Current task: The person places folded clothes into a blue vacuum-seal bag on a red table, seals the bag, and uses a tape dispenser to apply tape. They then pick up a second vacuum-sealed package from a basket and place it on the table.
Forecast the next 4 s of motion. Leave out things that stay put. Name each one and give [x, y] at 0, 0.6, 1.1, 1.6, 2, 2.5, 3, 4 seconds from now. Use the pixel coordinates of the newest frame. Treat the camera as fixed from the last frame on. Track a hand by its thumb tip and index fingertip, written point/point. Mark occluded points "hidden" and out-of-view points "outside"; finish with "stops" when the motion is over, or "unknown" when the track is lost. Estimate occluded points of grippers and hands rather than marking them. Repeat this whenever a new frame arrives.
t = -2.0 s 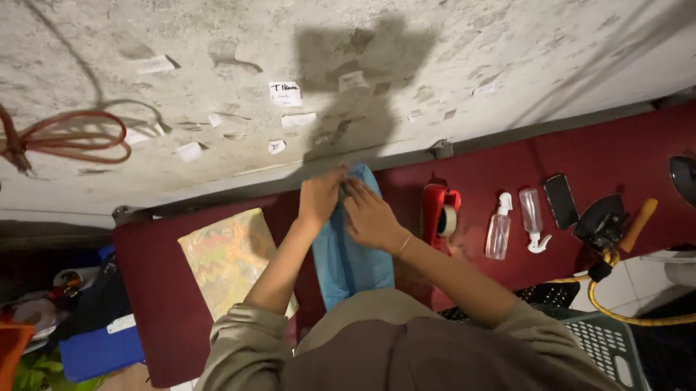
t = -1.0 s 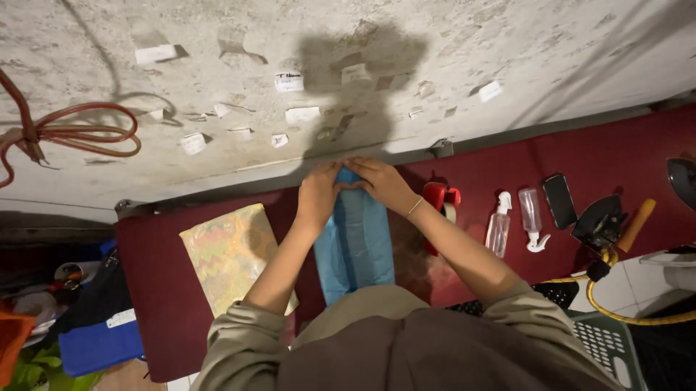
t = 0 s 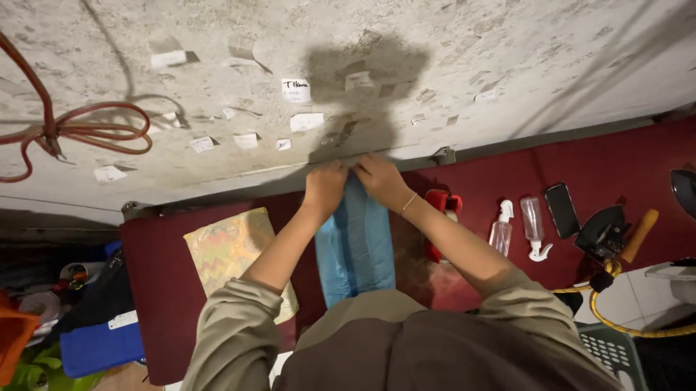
left hand: [338, 179]/[342, 174] [373, 206]/[347, 175] [375, 208]/[353, 172] [374, 203]/[357, 176] [374, 203]/[359, 175] [369, 202]/[357, 183] [361, 199]/[357, 177] [345, 186]/[335, 164]
right hand: [362, 178]/[355, 169] [388, 201]/[378, 186] [439, 250]/[438, 251] [428, 268]/[427, 272] [443, 267]/[444, 265] [361, 164]/[398, 129] [360, 174]/[387, 142] [438, 261]/[437, 262]

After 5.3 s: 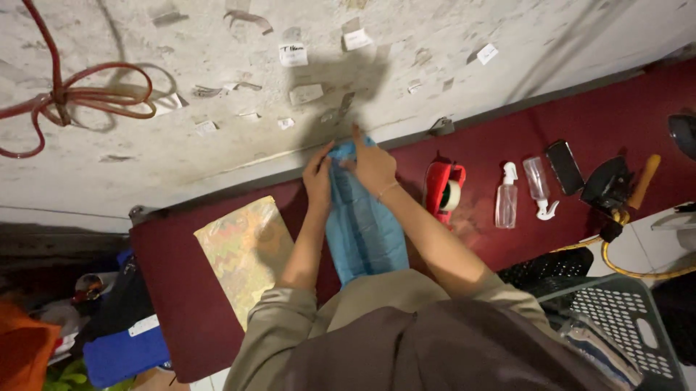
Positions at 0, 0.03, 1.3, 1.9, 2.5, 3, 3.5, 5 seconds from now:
short strip of clear tape: hidden hidden [457, 253] [456, 269] [400, 189] [349, 165] [345, 162] hidden
left hand: [329, 158]/[331, 145] [327, 158]/[329, 144] [421, 230]/[450, 245] [459, 240]/[449, 249] [382, 180]/[382, 176] [325, 168]/[318, 162] [323, 165]/[314, 160] [319, 189]/[343, 181]
right hand: [342, 162]/[359, 118] [345, 168]/[362, 123] [463, 266]/[462, 265] [461, 279]/[458, 279] [420, 199]/[420, 193] [371, 162]/[376, 160] [362, 154]/[369, 124] [384, 182]/[371, 169]

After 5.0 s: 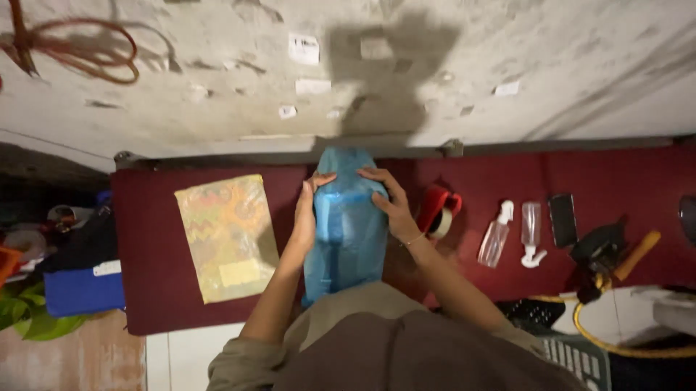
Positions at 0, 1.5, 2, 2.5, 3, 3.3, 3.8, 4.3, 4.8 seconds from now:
blue plastic bag of folded clothes: [347, 228] [384, 281] [318, 304] [355, 306] [362, 302] stops
red tape dispenser: [438, 213] [438, 213] [438, 213] [436, 196] [403, 177] [402, 179] [409, 180] [398, 173] [398, 173]
long strip of clear tape: hidden hidden hidden hidden hidden hidden [415, 264] [406, 281] [371, 266]
left hand: [307, 181]/[335, 180] [339, 194]/[369, 186] [307, 237]/[306, 248] [362, 281]/[376, 275] [397, 207]/[408, 231] [378, 205]/[409, 221] [402, 212]/[409, 226] [408, 232]/[396, 234] [311, 226]/[321, 211]
right hand: [371, 193]/[363, 176] [452, 290]/[423, 270] [422, 264]/[421, 258] [415, 220]/[433, 220] [398, 215]/[412, 204] [408, 213]/[405, 213] [422, 332]/[416, 337] [418, 336]/[417, 334] [455, 295]/[468, 258]

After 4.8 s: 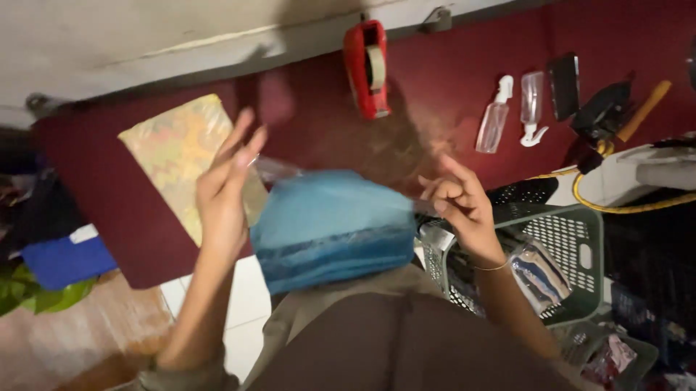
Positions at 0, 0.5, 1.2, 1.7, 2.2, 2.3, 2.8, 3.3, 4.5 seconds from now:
blue plastic bag of folded clothes: [335, 228] [335, 228] [335, 228] [335, 228] [323, 215] [324, 215] [325, 213] [312, 224] [296, 156]
long strip of clear tape: [337, 188] [283, 241] [317, 238] [319, 232] [321, 225] [323, 225] [325, 221] hidden hidden
left hand: [248, 156]/[259, 134] [176, 279]/[191, 254] [224, 255]/[231, 233] [231, 248]/[240, 229] [233, 244]/[245, 230] [234, 244]/[246, 230] [232, 233]/[221, 214] [239, 256]/[201, 235] [215, 152]/[227, 136]
right hand: [438, 199]/[448, 154] [371, 255]/[356, 244] [408, 218]/[424, 179] [403, 208]/[423, 163] [402, 203]/[421, 158] [403, 202]/[422, 157] [401, 199]/[421, 157] [406, 194]/[404, 178] [372, 94]/[362, 64]

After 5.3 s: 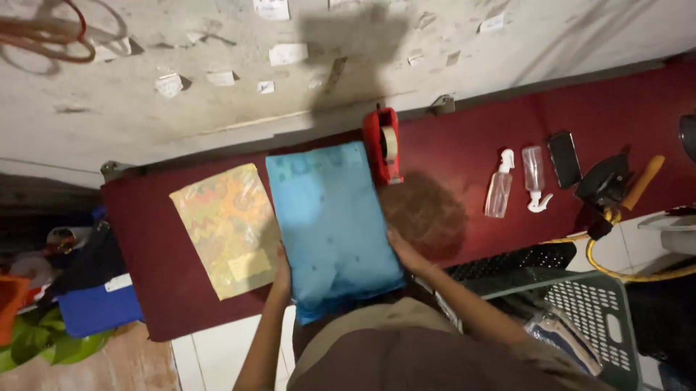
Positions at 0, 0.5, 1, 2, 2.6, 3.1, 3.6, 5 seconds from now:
blue plastic bag of folded clothes: [332, 228] [343, 233] [358, 240] [364, 239] [358, 240] [364, 239] stops
white paper receipt: hidden hidden hidden [482, 284] [428, 303] [411, 295] [425, 300] [468, 388]
left hand: [278, 246]/[299, 244] [281, 259]/[274, 238] [336, 291]/[287, 244] [329, 309]/[315, 265] [300, 249]/[285, 221] [292, 248]/[273, 222] [280, 247]/[261, 229] [493, 369]/[491, 362]
right hand: [390, 231]/[379, 222] [426, 207]/[397, 192] [414, 251]/[420, 210] [422, 274]/[423, 255] [423, 306]/[418, 310] [396, 302]/[405, 303] [436, 303]/[431, 299] outside

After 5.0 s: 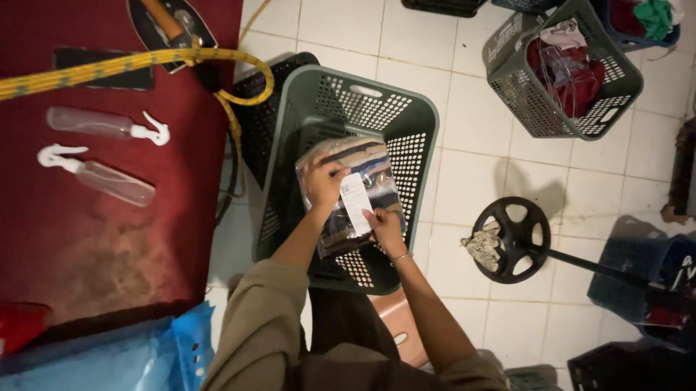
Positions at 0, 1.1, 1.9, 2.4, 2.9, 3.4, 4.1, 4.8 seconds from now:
blue plastic bag of folded clothes: [109, 361] [109, 361] [160, 296] [159, 295] [157, 292] [129, 303] [120, 302] [150, 328]
red tape dispenser: [20, 326] [20, 326] [20, 326] [12, 230] [94, 259] [66, 253] [82, 243] [82, 243]
white paper receipt: [356, 203] [357, 153] hidden hidden hidden hidden [404, 121] [395, 136]
left hand: [349, 171]/[343, 169] [306, 162]/[282, 134] [255, 262]/[240, 243] [260, 260]/[246, 242] [254, 264]/[247, 248] [243, 292]/[236, 266] [262, 269]/[248, 254] [315, 230]/[318, 207]
right hand: [364, 213]/[366, 224] [363, 165]/[375, 169] [135, 208]/[127, 197] [91, 203]/[81, 181] [154, 184]/[150, 177] [164, 166]/[158, 166] [253, 140]/[255, 141] [401, 160]/[432, 136]

